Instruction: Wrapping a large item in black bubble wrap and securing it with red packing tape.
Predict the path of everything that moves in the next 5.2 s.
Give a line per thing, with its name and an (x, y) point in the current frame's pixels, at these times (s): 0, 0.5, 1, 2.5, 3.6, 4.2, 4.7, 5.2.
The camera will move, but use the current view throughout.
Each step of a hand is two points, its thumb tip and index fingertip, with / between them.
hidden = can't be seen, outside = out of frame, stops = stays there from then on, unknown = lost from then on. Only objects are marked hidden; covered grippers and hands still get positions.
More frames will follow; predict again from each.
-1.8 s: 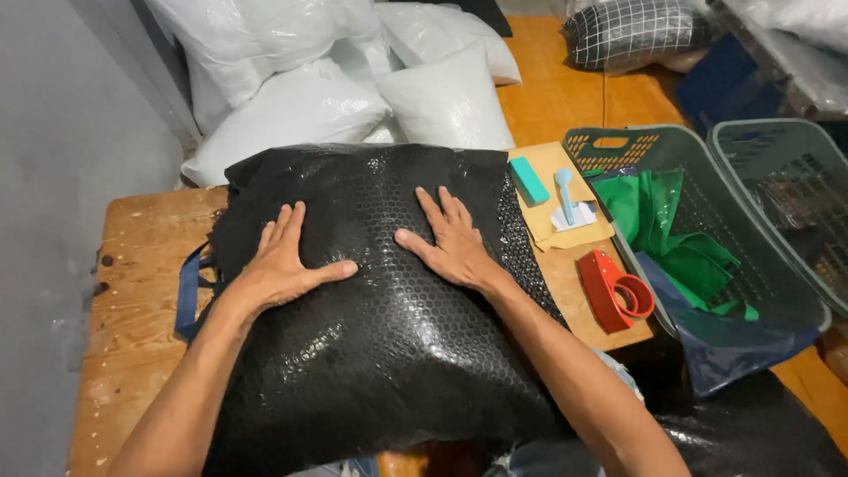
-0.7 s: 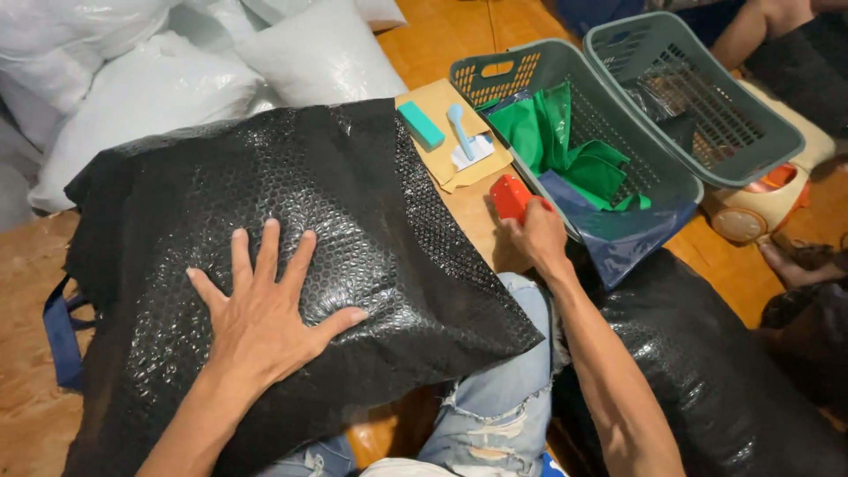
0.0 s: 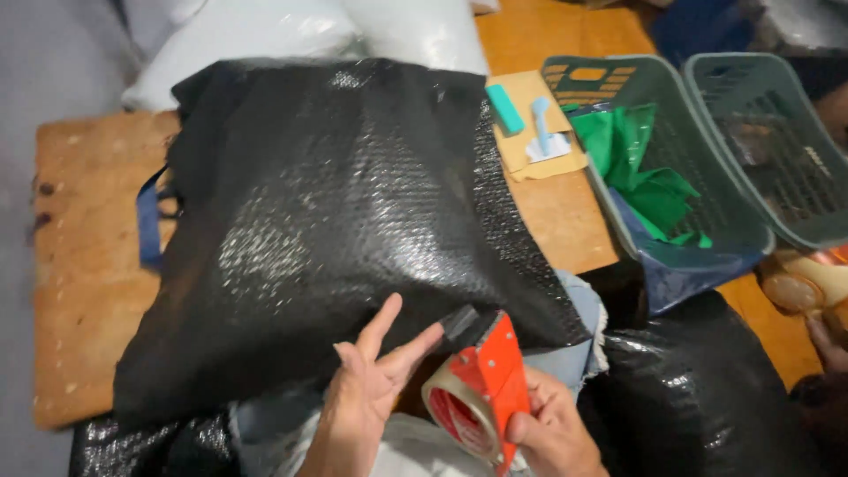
red tape dispenser: (482, 391) (426, 409) (417, 417) (435, 411) (444, 400) (443, 406) (448, 410) (581, 322)
left hand: (338, 351)/(395, 305) (380, 367)/(361, 326) (367, 375)/(377, 354) (265, 385)/(343, 318) (340, 367)/(327, 329) (409, 407)/(344, 334) (397, 403)/(405, 376) (337, 390)/(337, 366)
right hand: (511, 427)/(484, 386) (432, 452)/(429, 423) (423, 454)/(424, 431) (431, 471)/(429, 433) (439, 456)/(440, 422) (433, 468)/(447, 438) (440, 459)/(432, 433) (530, 361)/(560, 333)

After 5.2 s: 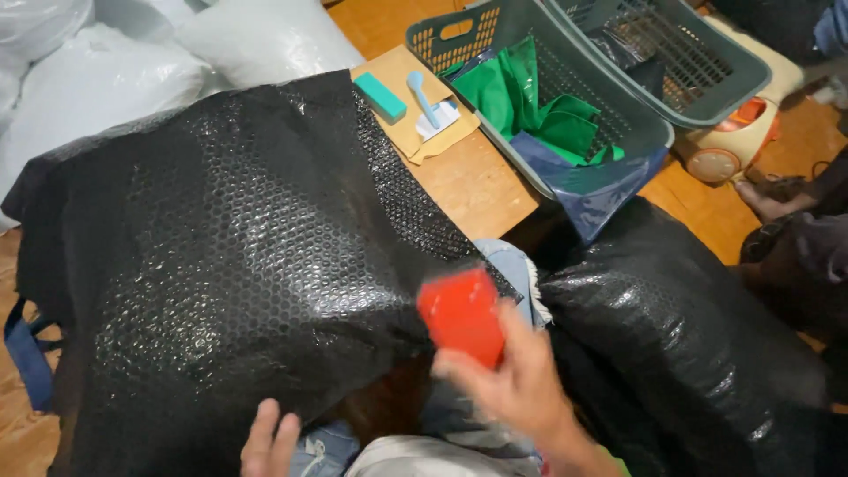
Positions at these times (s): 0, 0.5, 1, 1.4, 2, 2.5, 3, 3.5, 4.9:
red tape dispenser: (462, 318) (488, 172) (476, 179) (493, 189) stops
piece of clear tape: hidden hidden hidden (332, 387) (359, 397) (334, 431) (356, 415) (338, 416) (336, 398)
left hand: (301, 444)/(292, 422) (286, 444)/(277, 413) (260, 466)/(252, 387) (328, 442)/(265, 394) (362, 406)/(334, 395) outside/(287, 429) outside/(247, 410) (335, 433)/(277, 399) outside/(190, 409)
right hand: (441, 366)/(462, 327) (475, 195)/(499, 173) (470, 186)/(483, 171) (342, 384)/(317, 366) (368, 409)/(376, 380) (358, 435)/(369, 419) (385, 410)/(402, 382) (354, 419)/(366, 363) (351, 418)/(356, 373)

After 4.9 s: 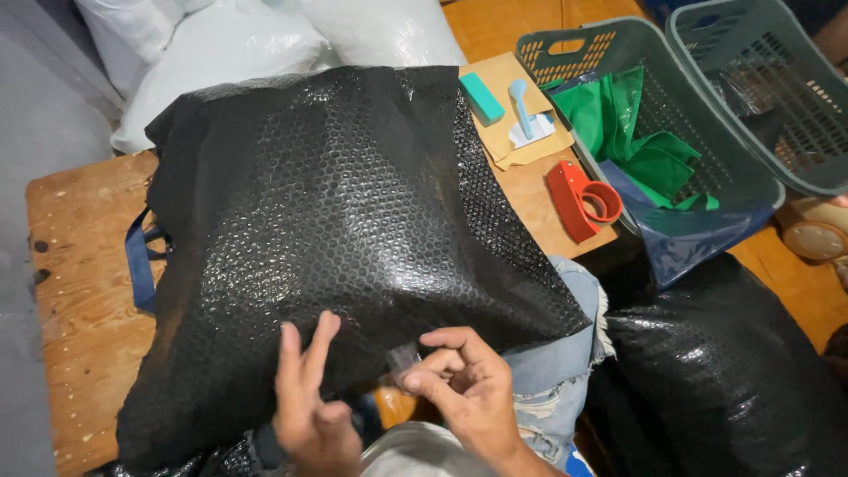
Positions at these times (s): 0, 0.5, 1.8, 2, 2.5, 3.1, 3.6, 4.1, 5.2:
black bubble wrap bundle: (347, 238) (347, 238) (347, 238) (347, 238) (347, 238) (331, 255) (325, 251) (281, 254) (293, 254)
piece of clear tape: (404, 360) (391, 376) (382, 342) (383, 345) (420, 340) (436, 240) (252, 122) (257, 106) (218, 145)
left hand: (334, 408)/(289, 332) (383, 365)/(337, 323) (317, 380)/(322, 327) (292, 380)/(331, 322) (382, 386)/(320, 315) (186, 183)/(177, 174) (166, 180)/(162, 196) (185, 149)/(186, 135) (211, 156)/(206, 143)
right hand: (415, 382)/(426, 342) (405, 394)/(408, 329) (425, 344)/(424, 316) (414, 355)/(418, 318) (443, 345)/(464, 326) (460, 254)/(473, 196) (244, 107)/(254, 67) (249, 100)/(260, 64) (196, 129)/(171, 64)

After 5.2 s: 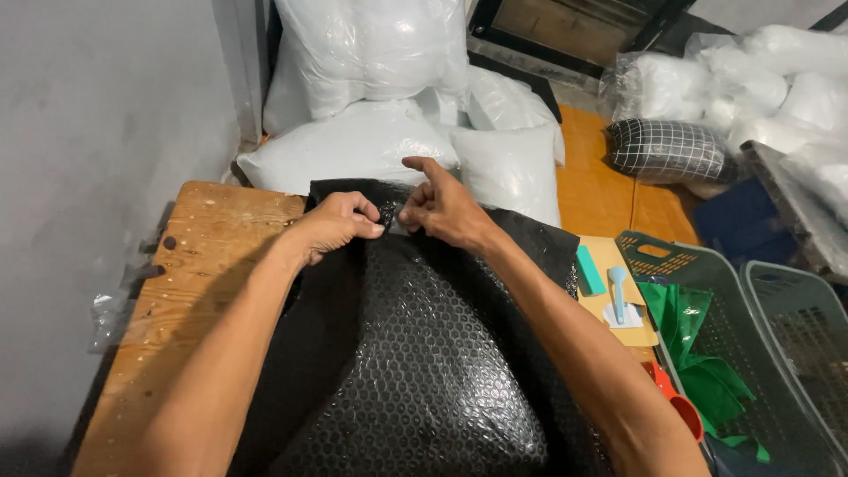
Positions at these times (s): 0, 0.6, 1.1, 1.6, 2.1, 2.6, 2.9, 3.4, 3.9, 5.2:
black bubble wrap bundle: (417, 344) (416, 344) (416, 342) (418, 342) (417, 342) (416, 342) (421, 344) (423, 342) (429, 344) (463, 368)
left hand: (379, 230)/(375, 216) (379, 229)/(374, 214) (392, 232)/(373, 215) (383, 233)/(370, 214) (383, 236)/(368, 220) (382, 236)/(365, 223) (375, 221)/(349, 213) (396, 249)/(399, 232) (392, 255)/(383, 233) (402, 272)/(380, 231)
right hand: (404, 216)/(406, 163) (401, 225)/(399, 171) (395, 230)/(398, 176) (397, 221)/(419, 162) (396, 233)/(417, 190) (396, 230)/(431, 186) (409, 206)/(434, 193) (409, 209)/(434, 195) (414, 213)/(416, 200) (467, 298)/(483, 251)

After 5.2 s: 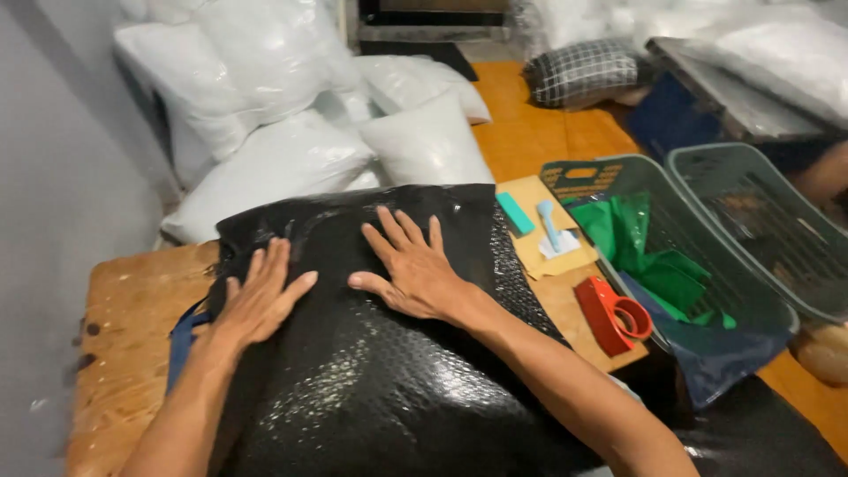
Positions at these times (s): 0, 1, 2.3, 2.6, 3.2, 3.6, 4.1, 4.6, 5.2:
red tape dispenser: (611, 315) (605, 295) outside outside outside outside outside outside outside
black bubble wrap bundle: (384, 344) (412, 312) (393, 329) stops
left hand: (309, 277)/(282, 245) (459, 292)/(435, 251) (526, 461)/(544, 448) outside/(506, 452) outside/(458, 457) outside/(456, 462) outside/(456, 457) outside/(462, 450) outside
right hand: (352, 280)/(369, 231) (616, 268)/(622, 266) outside outside outside outside outside outside outside

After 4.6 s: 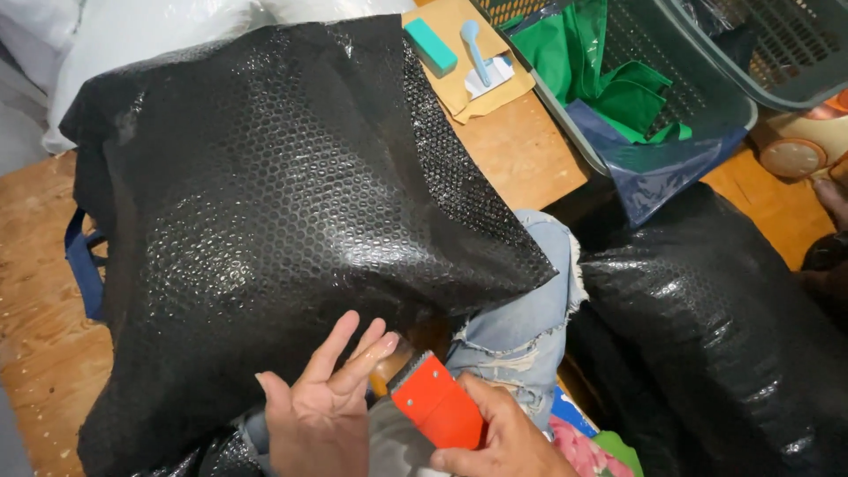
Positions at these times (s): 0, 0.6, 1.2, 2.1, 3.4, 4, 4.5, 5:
red tape dispenser: (436, 401) (435, 395) (438, 398) (433, 400) hidden hidden (521, 228) (546, 144)
left hand: (261, 379)/(354, 323) (403, 393)/(390, 350) (406, 396)/(358, 325) (369, 375)/(363, 335) (406, 371)/(399, 348) (393, 377)/(387, 366) (338, 360)/(310, 320) (252, 403)/(334, 296)
right hand: (446, 459)/(446, 428) (440, 452)/(441, 412) (440, 457)/(447, 419) (451, 455)/(423, 402) unknown

